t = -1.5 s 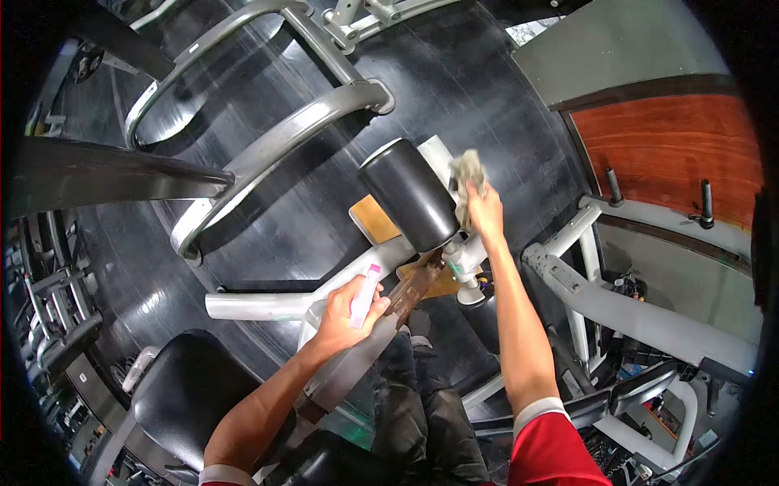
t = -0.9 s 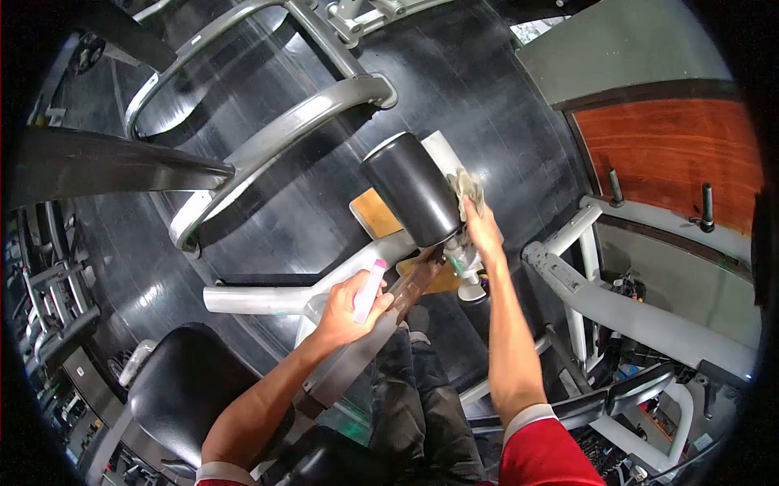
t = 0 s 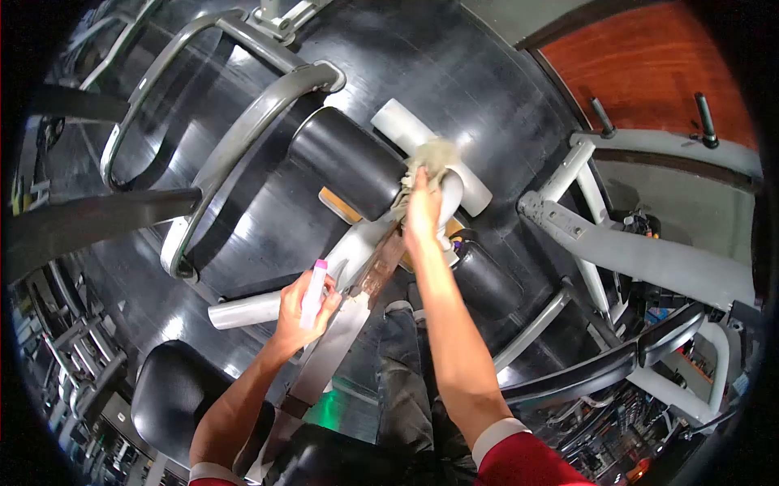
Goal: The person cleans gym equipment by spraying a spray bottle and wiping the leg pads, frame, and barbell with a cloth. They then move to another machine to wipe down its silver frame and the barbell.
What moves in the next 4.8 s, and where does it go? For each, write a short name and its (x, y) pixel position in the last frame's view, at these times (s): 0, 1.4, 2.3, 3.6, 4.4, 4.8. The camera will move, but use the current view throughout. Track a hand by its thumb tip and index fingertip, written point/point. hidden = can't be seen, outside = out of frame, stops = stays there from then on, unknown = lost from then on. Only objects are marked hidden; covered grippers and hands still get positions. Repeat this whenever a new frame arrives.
pink and white spray bottle: (316, 298) (316, 289) (308, 298) outside outside outside
beige cleaning cloth: (426, 168) (289, 135) (383, 276) (563, 425) outside outside
left hand: (334, 292)/(328, 286) (336, 286)/(325, 274) (333, 290)/(325, 283) outside outside outside
right hand: (426, 170)/(420, 175) (293, 138)/(300, 132) (412, 295)/(400, 273) (563, 438)/(567, 413) outside outside/(635, 480)

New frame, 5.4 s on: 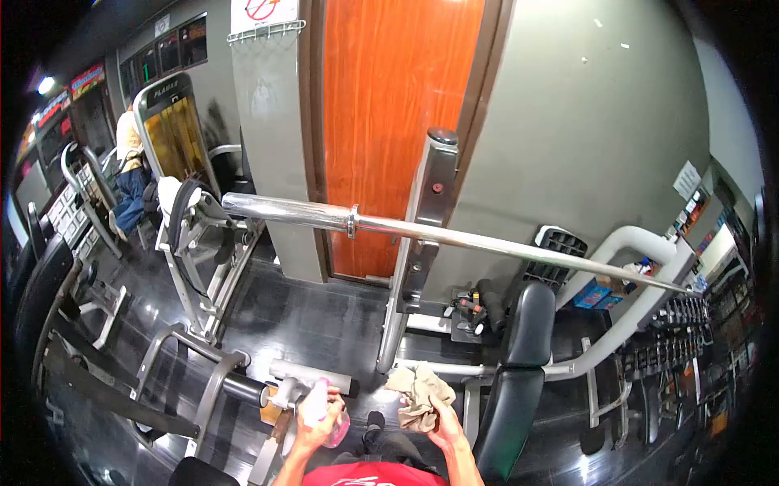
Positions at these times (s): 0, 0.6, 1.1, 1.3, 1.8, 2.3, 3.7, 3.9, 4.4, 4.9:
pink and white spray bottle: (326, 413) (311, 372) (302, 341) (285, 317) (233, 262) (232, 217) (232, 205) (232, 206) (227, 194) (256, 163)
beige cleaning cloth: (419, 396) (410, 335) (396, 310) (381, 295) (356, 244) (319, 210) (326, 196) (322, 196) (298, 205) (311, 211)
left hand: (340, 403)/(336, 391) (322, 357)/(315, 349) (307, 327)/(302, 319) (290, 302)/(282, 297) (215, 244)/(224, 245) (234, 219)/(248, 219) (232, 215)/(244, 207) (239, 211)/(245, 203) (231, 197)/(238, 193) (253, 163)/(266, 165)
right hand: (433, 394)/(418, 387) (417, 342)/(410, 322) (404, 311)/(393, 299) (386, 294)/(376, 291) (373, 247)/(362, 251) (323, 204)/(326, 206) (331, 192)/(332, 194) (327, 193)/(328, 193) (303, 204)/(306, 203) (315, 210)/(318, 210)

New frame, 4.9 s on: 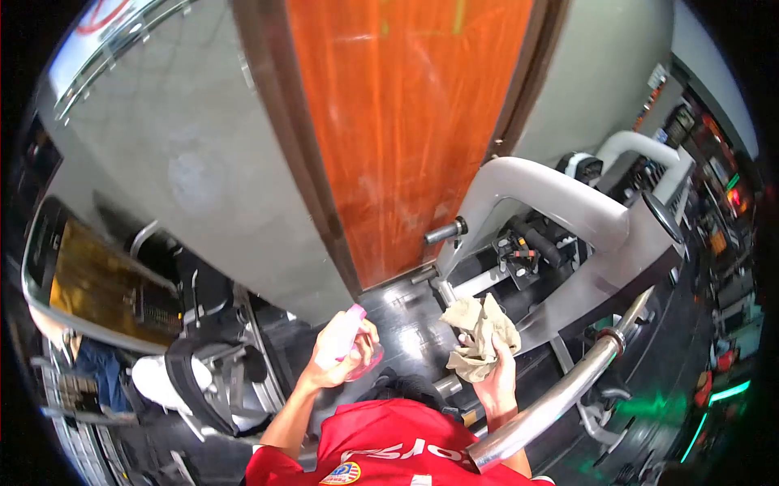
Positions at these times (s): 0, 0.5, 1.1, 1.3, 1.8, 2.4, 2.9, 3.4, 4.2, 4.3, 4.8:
pink and white spray bottle: (353, 344) (394, 279) (400, 287) (427, 274) (537, 242) (521, 275) (499, 297) (495, 243) (424, 234) (421, 239) (408, 265)
beige cleaning cloth: (481, 335) (490, 338) (479, 354) (483, 362) (505, 358) (509, 359) (509, 365) (509, 342) (506, 302) stops
left hand: (363, 356)/(365, 328) (408, 298)/(418, 262) (404, 309)/(418, 291) (434, 298)/(447, 283) (549, 262)/(569, 236) (531, 289)/(533, 281) (505, 310)/(503, 302) (510, 254)/(507, 249) (440, 232)/(435, 233) (436, 235)/(430, 237) (425, 255)/(418, 258)
right hand: (498, 336)/(479, 323) (503, 346)/(495, 330) (483, 365)/(488, 347) (487, 373)/(493, 354) (507, 372)/(515, 355) (511, 372)/(517, 356) (510, 376)/(518, 366) (511, 351)/(517, 340) (512, 308)/(513, 300) stops

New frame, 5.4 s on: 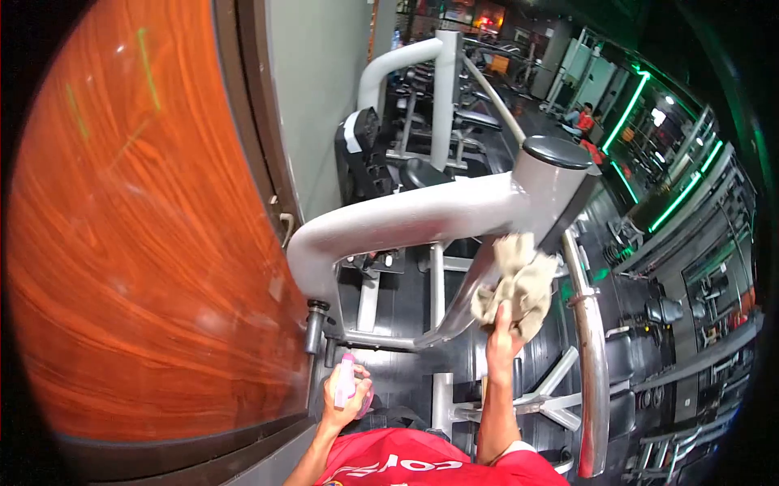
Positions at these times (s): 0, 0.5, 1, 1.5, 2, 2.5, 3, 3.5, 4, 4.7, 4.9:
pink and white spray bottle: (349, 386) (352, 379) (358, 365) (375, 356) (368, 362) (378, 363) stops
beige cleaning cloth: (516, 286) (563, 174) (542, 115) (520, 119) (566, 207) (577, 168) (545, 221) (516, 212) (575, 199) (556, 199) (507, 270)
left hand: (367, 380)/(359, 371) (375, 377)/(368, 366) (380, 371)/(373, 354) (396, 367)/(386, 342) stops
right hand: (499, 305)/(527, 284) (551, 209)/(568, 179) (563, 135)/(564, 118) (543, 141)/(537, 116) (545, 231)/(567, 206) (562, 187)/(592, 164) (520, 225)/(560, 212) (528, 229)/(538, 204) (549, 208)/(587, 187) (530, 208)/(569, 191) (488, 269)/(516, 257)

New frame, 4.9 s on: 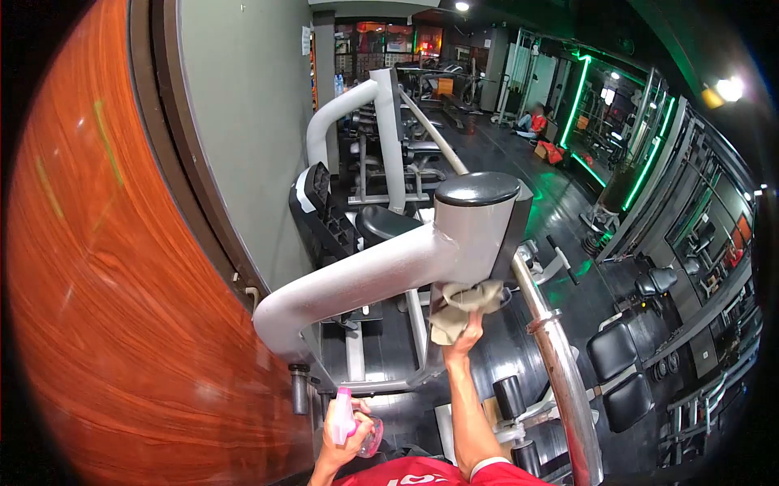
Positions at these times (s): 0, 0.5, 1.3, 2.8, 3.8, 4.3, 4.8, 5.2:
pink and white spray bottle: (353, 423) (357, 422) (357, 425) (349, 427) (340, 436) (347, 441) (346, 443) (355, 437)
beige cleaning cloth: (464, 307) (507, 219) (497, 265) (442, 319) (476, 267) (481, 263) (472, 296) (486, 230)
left hand: (370, 423)/(355, 404) (375, 421)/(361, 403) (375, 426)/(360, 409) (365, 427)/(352, 411) (356, 436)/(343, 421) (364, 440)/(349, 424) (362, 442)/(348, 427) (372, 436)/(360, 420)
right hand: (444, 311)/(470, 293) (488, 249)/(529, 216) (469, 272)/(502, 252) (437, 330)/(445, 310) (440, 276)/(491, 256) (448, 268)/(495, 242) (459, 304)/(483, 280) (468, 250)/(508, 218)

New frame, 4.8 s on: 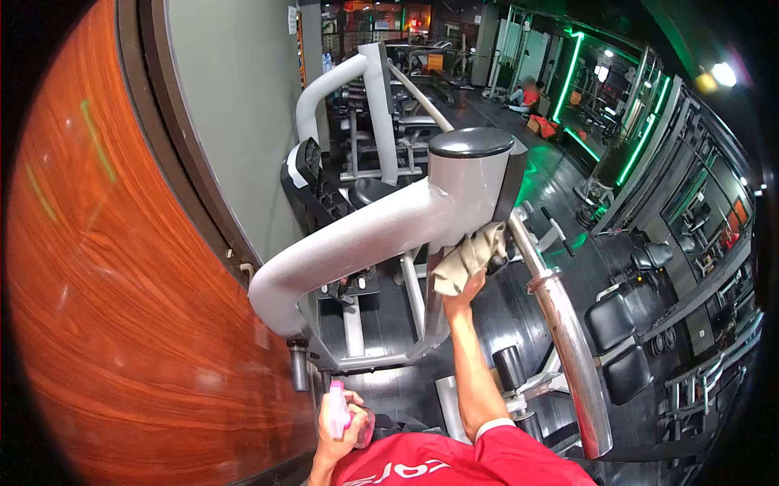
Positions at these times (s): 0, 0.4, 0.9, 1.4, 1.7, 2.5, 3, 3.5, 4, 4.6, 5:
pink and white spray bottle: (348, 416) (357, 408) (351, 407) (356, 403) (358, 404) (350, 403) (351, 407) (349, 406) (346, 403) (348, 395) (350, 391)
beige cleaning cloth: (470, 258) (481, 186) (502, 212) (475, 275) (466, 307) (466, 314) (505, 187) (510, 196) (504, 183) (496, 179) (496, 191)
left hand: (364, 414)/(349, 398) (374, 407)/(361, 391) (369, 405)/(353, 390) (373, 400)/(357, 386) (375, 402)/(359, 387) (366, 400)/(350, 384) (367, 403)/(351, 387) (366, 402)/(351, 386) (364, 397)/(347, 385) (364, 391)/(349, 377) (367, 388)/(352, 374)
right hand: (457, 266)/(479, 241) (464, 206)/(503, 172) (473, 219)/(504, 194) (454, 284)/(474, 267) (452, 313)/(471, 297) (467, 315)/(472, 302) (474, 214)/(492, 183) (495, 208)/(516, 189) (476, 186)/(515, 173) (476, 186)/(501, 162) (472, 207)/(486, 184)

